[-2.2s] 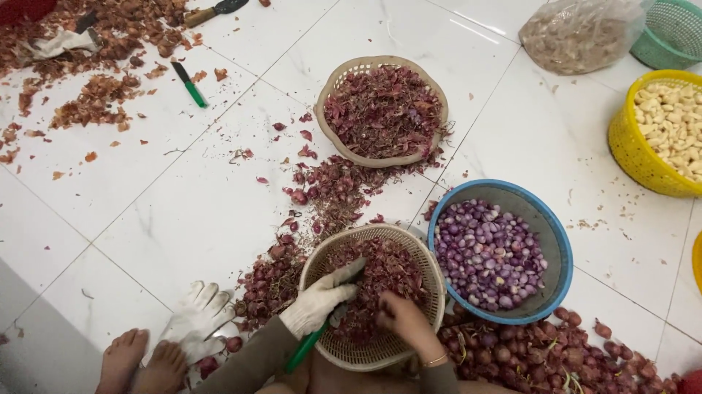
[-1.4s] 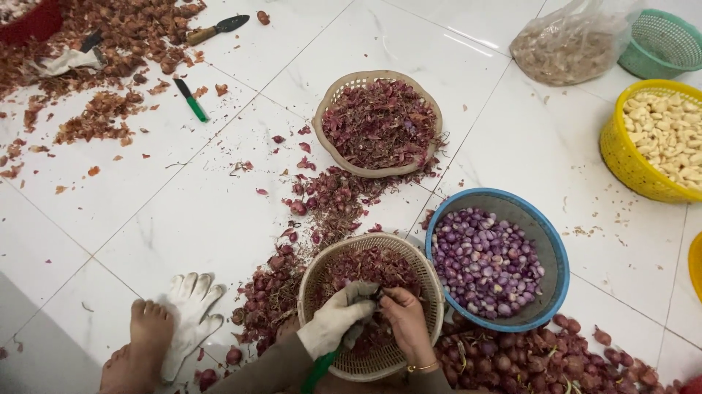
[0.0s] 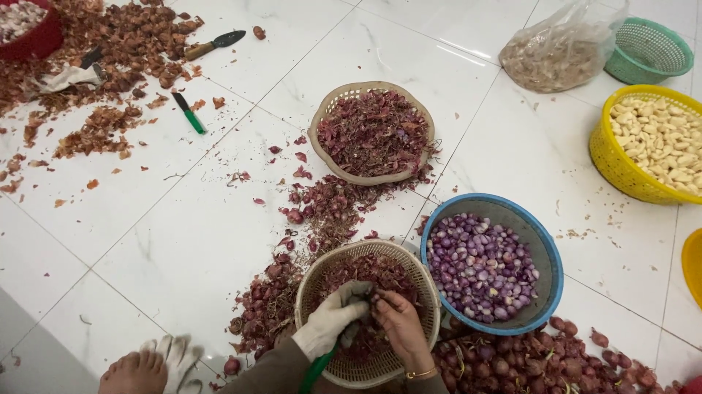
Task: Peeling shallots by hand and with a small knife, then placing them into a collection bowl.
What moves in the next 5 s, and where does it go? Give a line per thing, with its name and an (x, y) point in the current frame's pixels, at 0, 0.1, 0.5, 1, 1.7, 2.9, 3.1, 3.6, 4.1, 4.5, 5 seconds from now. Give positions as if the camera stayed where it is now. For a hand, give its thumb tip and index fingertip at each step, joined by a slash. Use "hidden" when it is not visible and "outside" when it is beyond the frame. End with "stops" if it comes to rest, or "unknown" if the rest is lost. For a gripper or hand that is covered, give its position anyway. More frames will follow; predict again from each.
left hand: (365, 309)/(372, 288) (356, 305)/(364, 282) (364, 321)/(378, 291) (366, 317)/(377, 291) (365, 317)/(377, 286) (365, 311)/(374, 283) (364, 308)/(373, 281) (360, 303)/(364, 274) (349, 299)/(351, 266) (353, 311)/(358, 271) (364, 326)/(374, 294)
right hand: (380, 303)/(376, 291) (383, 300)/(378, 286) (386, 299)/(383, 288) (389, 299)/(386, 285) (390, 296)/(391, 282) (389, 298)/(388, 281) (391, 296)/(385, 283) (384, 302)/(380, 286) (409, 296)/(414, 284) (370, 342)/(364, 339) (381, 309)/(381, 291)

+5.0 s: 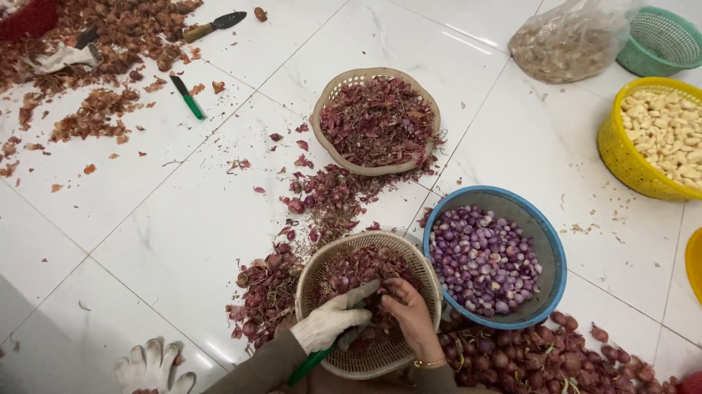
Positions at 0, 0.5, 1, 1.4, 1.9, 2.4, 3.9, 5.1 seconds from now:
green-handled knife: (338, 337) (337, 324) (347, 331) (349, 328) (52, 246) (328, 328) (353, 311) (355, 310)
small purple shallot: (384, 289) (383, 286) (383, 286) (378, 284) outside (375, 288) (382, 287) (384, 287)
left hand: (366, 316)/(376, 285) (358, 301)/(360, 264) (368, 308)/(376, 277) (367, 295)/(375, 276) outside (354, 311)/(371, 281) (365, 319)/(376, 288) (366, 318)/(380, 286)
right hand: (383, 300)/(383, 282) (386, 293)/(390, 272) (382, 290)/(383, 277) (382, 287)/(380, 286) (389, 277)/(390, 258) (381, 292)/(378, 283) (389, 291)/(386, 278) (388, 293)/(387, 281)

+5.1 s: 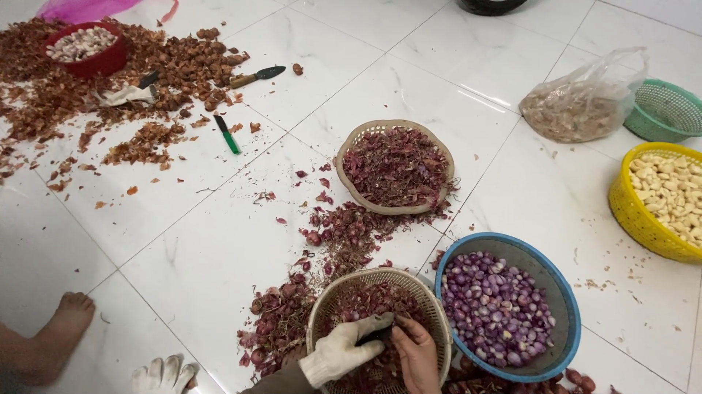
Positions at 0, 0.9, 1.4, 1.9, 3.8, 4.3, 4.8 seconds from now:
green-handled knife: (363, 344) (350, 356) (351, 358) (349, 359) (361, 327) stops

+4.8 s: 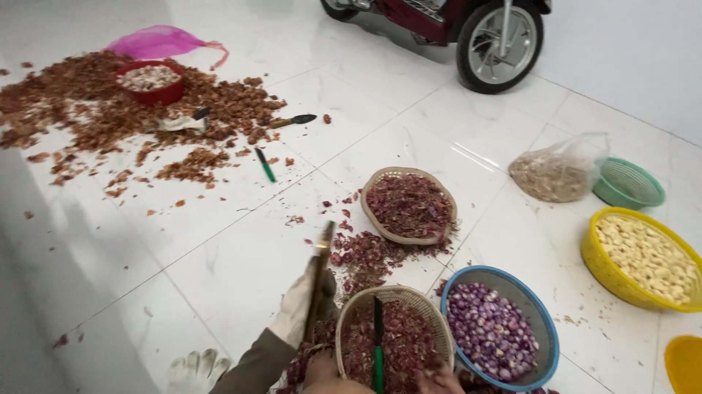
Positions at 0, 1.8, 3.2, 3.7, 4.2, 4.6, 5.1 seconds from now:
green-handled knife: (378, 345) (378, 345) (378, 345) (378, 345) (374, 343) (361, 342) (365, 338)
smartphone: (318, 282) hidden (286, 271) stops
left hand: (316, 268)/(330, 285) (392, 319)/(396, 292) (289, 268)/(276, 251) (297, 264)/(284, 256) (374, 367)/(381, 355) (360, 353)/(372, 343) (365, 345)/(367, 323)

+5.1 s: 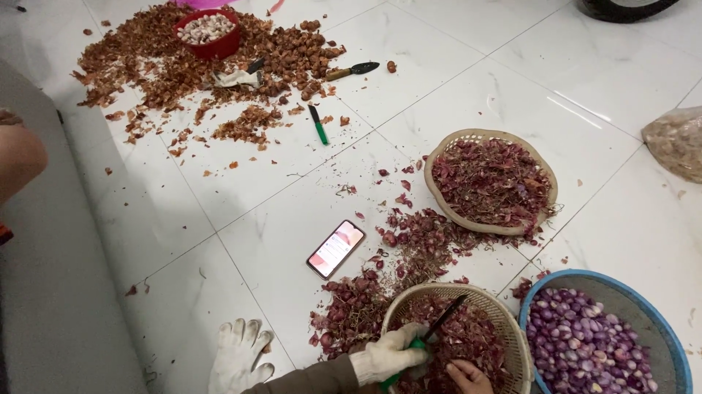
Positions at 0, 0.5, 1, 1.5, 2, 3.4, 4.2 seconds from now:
green-handled knife: (420, 341) (405, 357) (416, 373) (416, 376) (422, 375) (407, 369) (425, 372)
small purple shallot: hidden hidden (453, 356) (452, 358) (464, 361) (455, 357) (463, 368)
left hand: (420, 360)/(425, 329) (410, 357)/(445, 315) (432, 377)/(452, 347) (435, 377)/(457, 353) (439, 379)/(462, 358) (435, 351)/(443, 330) (444, 386)/(462, 360)
right hand: (450, 365)/(446, 364) (454, 363)/(450, 353) (458, 363)/(453, 348) (456, 363)/(450, 352) (461, 363)/(455, 348) (467, 366)/(460, 352) (458, 370)/(459, 355)

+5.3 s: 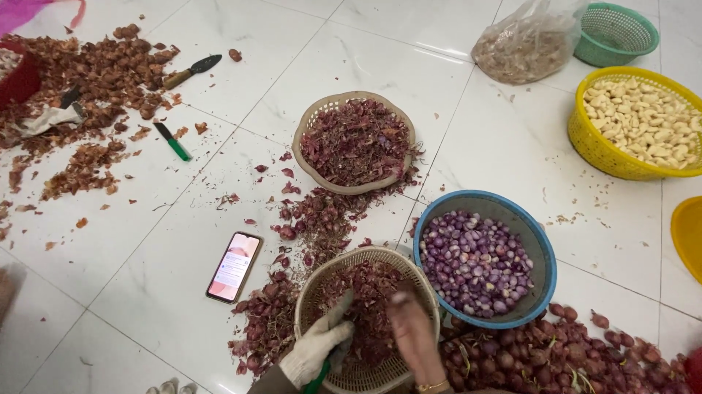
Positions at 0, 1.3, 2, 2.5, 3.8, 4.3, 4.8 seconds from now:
green-handled knife: (330, 355) (322, 354) (320, 353) (334, 339) (328, 346) (336, 343) (331, 349)
left hand: (349, 329)/(350, 293) (339, 321)/(345, 295) (340, 327)/(345, 294) (352, 338)/(360, 303) (347, 329)/(349, 284) (354, 333)/(360, 299) (353, 332)/(359, 290)
right hand: (409, 305)/(407, 291) (363, 314)/(356, 295) (360, 318)/(359, 306) (365, 314)/(363, 310) (370, 312)/(368, 298) (371, 312)/(372, 301) (368, 312)/(363, 301)

